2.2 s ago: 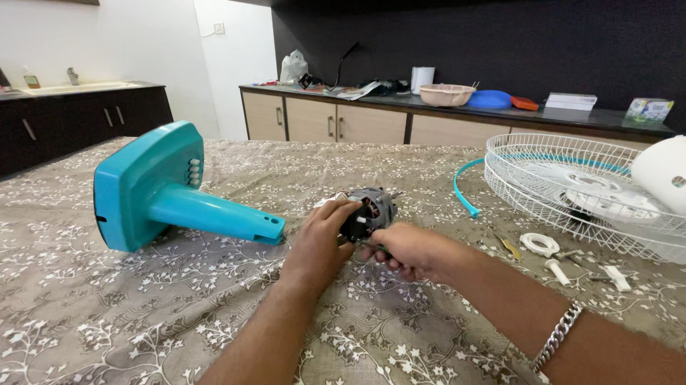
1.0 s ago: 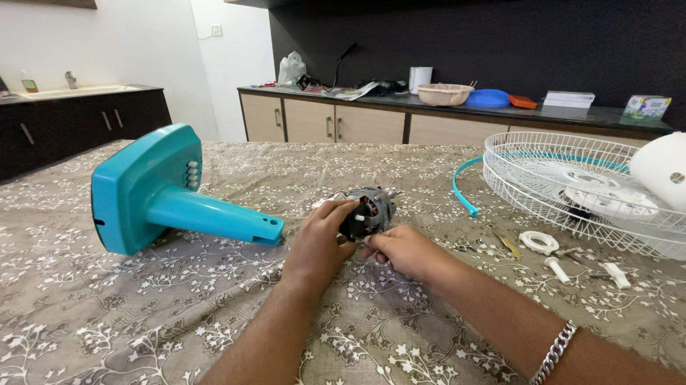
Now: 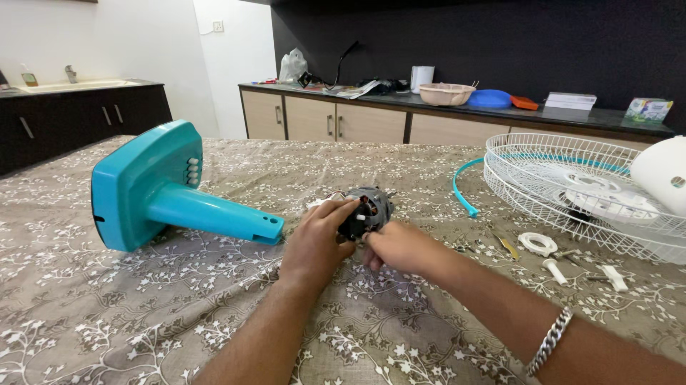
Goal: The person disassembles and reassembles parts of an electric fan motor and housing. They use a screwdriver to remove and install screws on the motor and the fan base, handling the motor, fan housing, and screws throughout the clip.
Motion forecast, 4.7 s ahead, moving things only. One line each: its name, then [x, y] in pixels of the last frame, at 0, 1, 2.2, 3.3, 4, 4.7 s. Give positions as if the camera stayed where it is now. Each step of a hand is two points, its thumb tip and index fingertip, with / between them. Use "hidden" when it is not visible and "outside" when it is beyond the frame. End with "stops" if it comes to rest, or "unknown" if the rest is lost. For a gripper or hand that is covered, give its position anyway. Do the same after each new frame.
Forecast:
green-handled screwdriver: [372, 246] [375, 236] [385, 244] [387, 246] [382, 236] [381, 244]
right hand: [363, 235]/[360, 256] [368, 242]/[374, 250] [373, 246]/[365, 247] [380, 252]/[379, 250] [374, 237]/[374, 248] [375, 242]/[371, 260]

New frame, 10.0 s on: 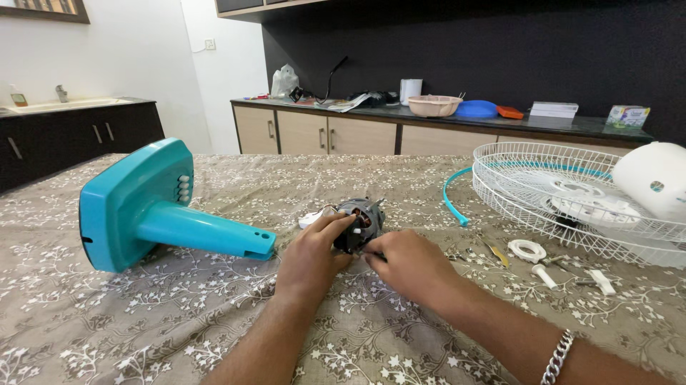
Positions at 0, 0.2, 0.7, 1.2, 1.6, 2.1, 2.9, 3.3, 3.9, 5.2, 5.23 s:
left hand: [353, 261]/[351, 218] [355, 261]/[352, 217] [353, 261]/[353, 218] [352, 261]/[352, 215] [353, 260]/[351, 216] [356, 258]/[348, 214] [350, 259]/[348, 217] [357, 256]/[348, 217] [350, 259]/[350, 214] [334, 251]/[324, 205] [337, 248]/[326, 208]
right hand: [368, 259]/[366, 255] [370, 258]/[372, 259] [369, 254]/[372, 256] [367, 247]/[375, 261] [359, 257]/[364, 259] [368, 252]/[361, 264] [364, 256]/[360, 265] [362, 254]/[356, 269] [364, 256]/[359, 259] [363, 239]/[365, 234] [366, 234]/[367, 230]

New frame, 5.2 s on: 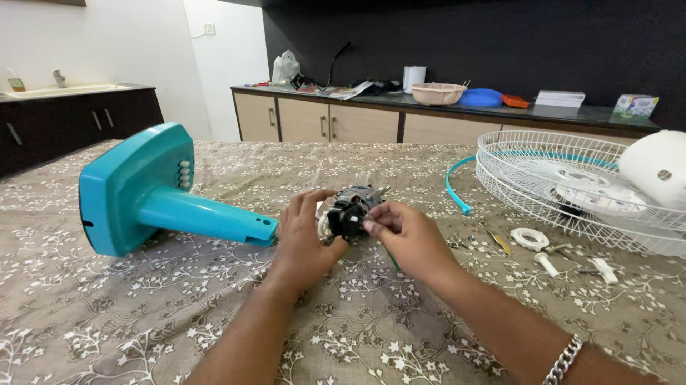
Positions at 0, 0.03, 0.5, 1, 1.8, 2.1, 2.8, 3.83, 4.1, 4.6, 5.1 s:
grey electric fan motor: [356, 209] [355, 209] [360, 216] [350, 218] [385, 198] [379, 202] [372, 206] [365, 208] stops
green-handled screwdriver: [389, 255] [381, 246] [327, 204] [300, 200] [353, 225] [350, 221] [348, 225] [343, 228] stops
black plastic gearbox cover: [352, 222] [352, 222] [356, 227] [351, 226] [395, 210] [388, 213] [380, 216] [373, 218] stops
left hand: [339, 239]/[329, 192] [341, 236]/[331, 195] [333, 215]/[331, 220] [304, 215]/[307, 219] [353, 229]/[351, 226] [349, 225]/[347, 226] [372, 234]/[343, 237] [369, 234]/[342, 239] [366, 237]/[337, 240] [370, 239]/[339, 248] [368, 237]/[337, 246]
right hand: [368, 227]/[370, 222] [371, 222]/[372, 218] [362, 177]/[352, 167] [360, 250]/[333, 207] [372, 222]/[397, 182] [368, 230]/[386, 186] [371, 235]/[375, 187] [366, 238]/[368, 191] [366, 237]/[368, 192] [368, 244]/[368, 193] [371, 235]/[366, 191]

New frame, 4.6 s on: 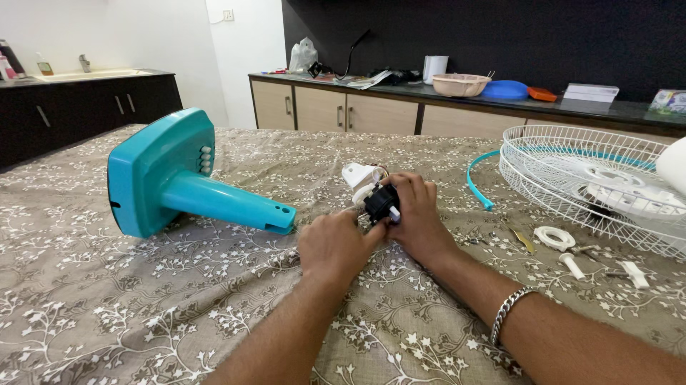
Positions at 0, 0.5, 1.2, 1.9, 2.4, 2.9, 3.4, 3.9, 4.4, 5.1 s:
grey electric fan motor: [383, 199] [382, 199] [384, 201] [368, 209] [378, 203] [380, 203] [381, 203] [387, 198] stops
green-handled screwdriver: [359, 215] [358, 218] hidden hidden [334, 233] [317, 261] hidden hidden hidden hidden
black plastic gearbox cover: [390, 210] [389, 209] [393, 211] [370, 217] [369, 217] [368, 218] [367, 218] [374, 215] stops
left hand: [387, 229]/[355, 237] [385, 227]/[353, 235] [388, 228]/[357, 239] [385, 249]/[343, 248] [336, 238]/[325, 236] [343, 250]/[333, 231] [363, 247]/[368, 200] [373, 243]/[372, 190] [373, 247]/[377, 192] [370, 241]/[374, 191]
right hand: [384, 234]/[386, 183] [387, 225]/[385, 181] [392, 227]/[388, 184] [372, 233]/[366, 189] [384, 228]/[402, 222] [363, 237]/[381, 236] [411, 233]/[413, 241] [418, 231]/[417, 243] [415, 236]/[413, 245] [359, 225]/[384, 222]

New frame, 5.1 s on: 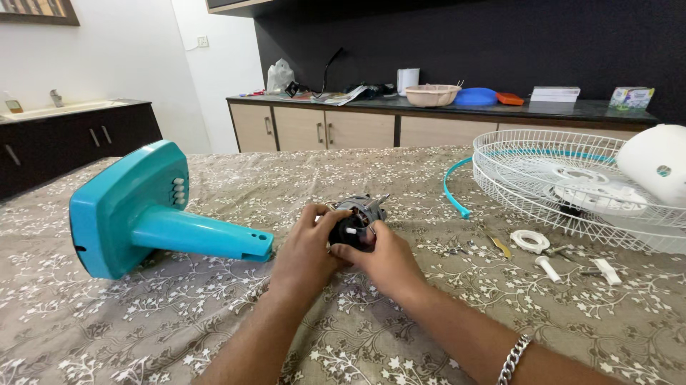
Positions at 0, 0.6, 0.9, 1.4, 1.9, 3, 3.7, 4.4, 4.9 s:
black plastic gearbox cover: [350, 235] [361, 240] [439, 220] [458, 218] [444, 231] stops
left hand: [347, 263]/[347, 213] [354, 262]/[350, 217] [348, 252]/[318, 206] [341, 245]/[319, 220] [335, 243]/[315, 225] [329, 240]/[321, 222] [335, 249]/[315, 216] [339, 252]/[324, 226] [341, 252]/[329, 222]
right hand: [334, 249]/[361, 242] [359, 258]/[380, 253] [432, 240]/[454, 216] [451, 235]/[473, 221] [467, 206]/[469, 214] [464, 224]/[452, 214] [424, 216]/[428, 214] [342, 231]/[352, 246] [346, 229]/[355, 251]

